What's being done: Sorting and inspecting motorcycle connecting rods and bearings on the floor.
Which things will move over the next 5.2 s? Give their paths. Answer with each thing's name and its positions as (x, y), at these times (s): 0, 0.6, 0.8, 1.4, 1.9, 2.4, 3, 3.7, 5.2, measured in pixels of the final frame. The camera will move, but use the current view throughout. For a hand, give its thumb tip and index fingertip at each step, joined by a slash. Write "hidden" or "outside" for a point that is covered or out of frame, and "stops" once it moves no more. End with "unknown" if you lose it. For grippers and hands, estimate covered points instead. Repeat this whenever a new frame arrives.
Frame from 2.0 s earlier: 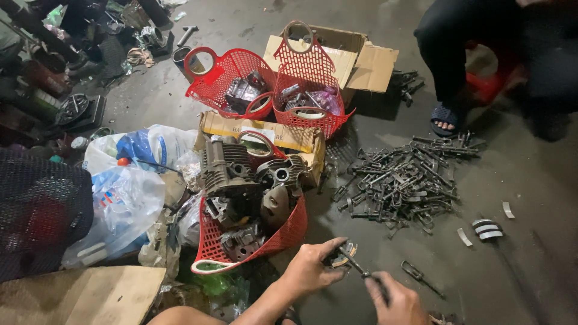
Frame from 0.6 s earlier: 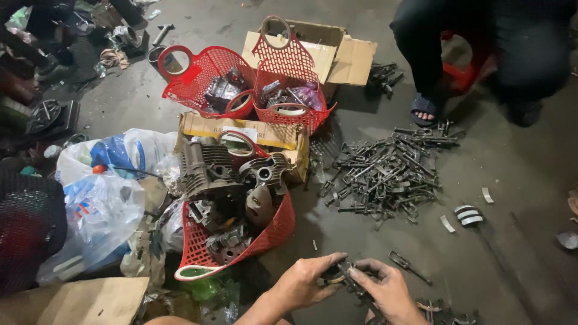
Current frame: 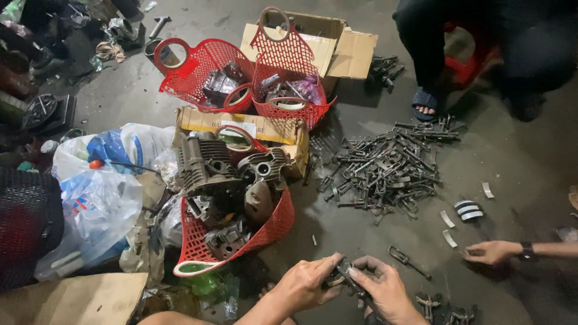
curved clutch shoe with tan lining: (336, 274) (327, 260) (324, 254) (334, 266) (338, 268) (337, 266) (329, 253) (320, 252) (326, 257)
steel screw clamp with loop: (355, 284) (344, 268) (341, 265) (354, 281) (355, 281) (355, 282) (346, 269) (340, 267) (342, 275)
left hand: (336, 292)/(340, 257) (330, 273)/(334, 239) (327, 269)/(329, 235) (337, 279)/(342, 247) (336, 283)/(339, 249) (338, 284)/(340, 249) (329, 269)/(333, 239) (323, 267)/(328, 236) (329, 281)/(333, 221)
right hand: (353, 273)/(351, 269) (360, 285)/(359, 292) (354, 282)/(357, 274) (350, 268)/(348, 263) (349, 268)/(347, 263) (350, 266)/(347, 261) (347, 280)/(352, 268) (363, 274)/(364, 293) (349, 285)/(352, 273)

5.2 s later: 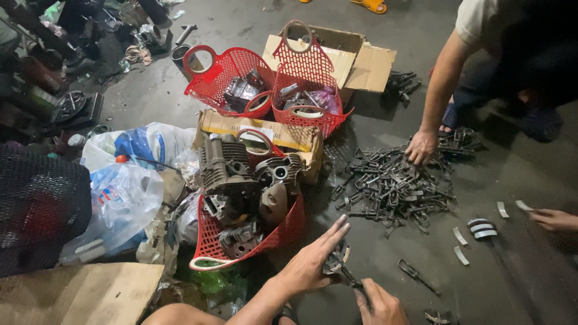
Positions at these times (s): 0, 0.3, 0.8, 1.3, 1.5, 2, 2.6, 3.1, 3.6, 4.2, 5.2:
curved clutch shoe with tan lining: (337, 261) (333, 272) (333, 263) (382, 241) (387, 256) (374, 275) (374, 266) (368, 287) (367, 285) (363, 289) (383, 280)
steel screw clamp with loop: (352, 280) (348, 286) (347, 283) (378, 252) (378, 260) (367, 277) (371, 269) (364, 289) (364, 289) (360, 292) (376, 301)
steel screw clamp with loop: (417, 276) (417, 276) (412, 269) (338, 245) (338, 251) (341, 264) (343, 260) (344, 270) (344, 267) (341, 270) (346, 258)
left hand: (340, 284)/(347, 224) (333, 277)/(351, 237) (329, 276)/(332, 258) (329, 253)/(333, 240) (331, 259)/(335, 246) (334, 277)/(347, 269) (334, 273)/(341, 259) (335, 269)/(346, 253) (332, 267)/(341, 251) (331, 271)/(340, 253) (326, 272)/(332, 205)
right hand: (357, 291)/(361, 280) (353, 299)/(352, 290) (405, 269)/(416, 263) (385, 237)/(380, 231) (368, 262)/(374, 246) (361, 274)/(371, 261) (365, 253)/(368, 253) (378, 266)/(373, 274) (377, 262)/(371, 270) (368, 267)/(367, 282) (369, 266)/(366, 278)

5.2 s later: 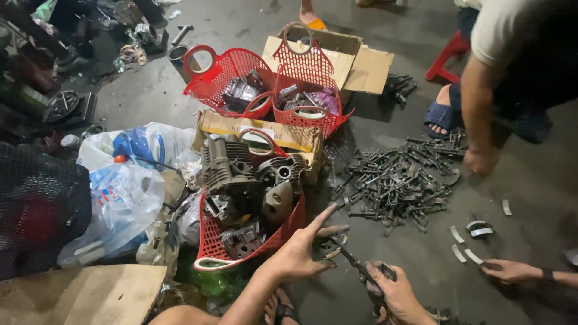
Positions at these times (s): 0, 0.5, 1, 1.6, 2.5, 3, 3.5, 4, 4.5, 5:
curved clutch shoe with tan lining: (383, 278) (441, 230) hidden hidden hidden hidden hidden hidden hidden hidden
steel screw clamp with loop: (349, 255) (405, 223) (409, 243) (411, 258) stops
curved clutch shoe with white glued face: (481, 232) (481, 232) (481, 232) (481, 232) (481, 232) (475, 235) (476, 243) (439, 242) (433, 251) (408, 251)
steel screw clamp with loop: hidden hidden hidden hidden (359, 218) (362, 213) (367, 199) (357, 221) (350, 214) (343, 221)
left hand: (330, 269)/(335, 203) (308, 223)/(338, 198) (338, 263)/(336, 256) (355, 251)/(348, 248) (351, 223)/(347, 222) (351, 217)/(349, 214) (358, 214)/(362, 206) (339, 214)/(334, 208) (342, 212)/(337, 196) (332, 219)/(327, 206)
right hand: (369, 265)/(366, 276) (421, 230)/(429, 233) (376, 286)/(385, 288) (411, 265)/(417, 251) (483, 240)/(486, 228) (491, 243)/(495, 233) (492, 255)/(496, 245) (448, 253)/(453, 247) (438, 267)/(443, 266) (413, 267)/(417, 265)

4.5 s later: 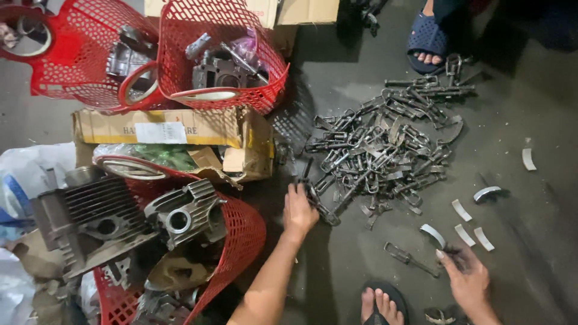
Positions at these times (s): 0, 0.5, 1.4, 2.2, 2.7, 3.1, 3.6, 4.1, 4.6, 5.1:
curved clutch shoe with white glued face: (433, 235) (403, 233) (331, 224) (357, 240) (349, 240) (339, 239) (343, 239) (347, 239) (342, 235) (348, 236)
steel screw clamp with loop: (322, 208) (317, 211) (308, 221) (326, 225) (328, 228) (322, 231) (323, 230) stops
left hand: (311, 207)/(301, 186) (303, 210)/(294, 196) (290, 209)/(291, 204) (308, 218)/(309, 212) (321, 226)/(319, 221) (318, 228)/(315, 226) (316, 223)/(317, 225) (325, 229)/(324, 222) (320, 229)/(317, 225) (324, 230)/(323, 226)
right hand: (441, 255)/(448, 251) (411, 252)/(415, 247) (339, 231)/(340, 225) (362, 245)/(365, 233) (356, 245)/(357, 232) (347, 248)/(348, 228) (352, 249)/(351, 232) (353, 248)/(352, 232) (354, 247)/(352, 230) (482, 247)/(495, 251)

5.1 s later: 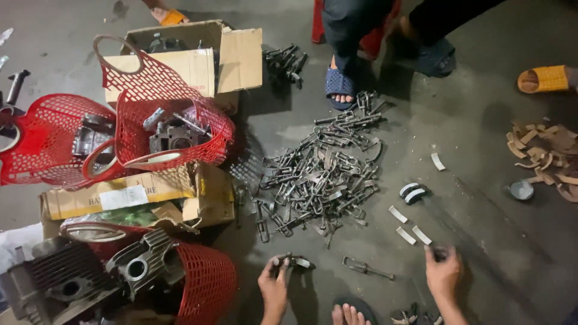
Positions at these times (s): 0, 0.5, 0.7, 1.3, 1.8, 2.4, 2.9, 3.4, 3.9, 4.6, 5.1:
curved friction lining strip: (422, 235) (390, 241) (323, 265) (304, 269) (299, 265) (299, 265) (299, 262) (303, 263) hidden hidden hidden
curved steel backing plate: hidden hidden (330, 237) (330, 237) (330, 237) (327, 233) (328, 262) (309, 264) (301, 262) (295, 264) (296, 267)
left hand: (286, 262)/(285, 258) (287, 263)/(288, 260) (287, 264)/(288, 262) (286, 266)/(285, 263) (286, 265)/(286, 262) (285, 265)/(283, 261) (287, 262)/(288, 259) (287, 262)/(288, 259) (291, 263)/(289, 259) (299, 273)/(275, 249) (301, 271)/(280, 258)
right hand: (426, 248)/(438, 250) (399, 255)/(404, 256) (336, 270)/(331, 274) (315, 266)/(314, 275) (311, 263)/(306, 270) (324, 239)/(331, 232) (325, 268)/(328, 264) (324, 279)/(320, 259) (310, 276)/(307, 259) (300, 272)/(293, 259) (304, 279)/(299, 267)

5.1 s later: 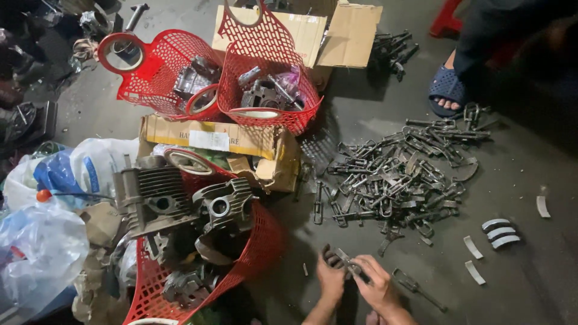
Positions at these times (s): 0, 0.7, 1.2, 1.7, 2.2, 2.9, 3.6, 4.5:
curved clutch shoe with white glued face: (343, 261) (341, 259) outside outside outside (300, 322) (299, 319) outside
steel screw clamp with loop: (338, 259) (357, 277) outside outside outside outside outside outside
curved friction lining strip: hidden hidden outside outside outside outside (307, 321) outside
curved steel backing plate: (345, 258) (351, 252) outside (341, 323) (342, 317) (317, 316) (316, 312) (326, 322)
left hand: (347, 264)/(328, 244) (342, 276)/(338, 248) outside outside outside/(322, 317) outside/(300, 296) outside/(296, 293) outside/(309, 311)
right hand: (355, 273)/(354, 260) (351, 267)/(355, 254) outside outside outside/(343, 321) outside outside/(356, 321) outside/(359, 313)

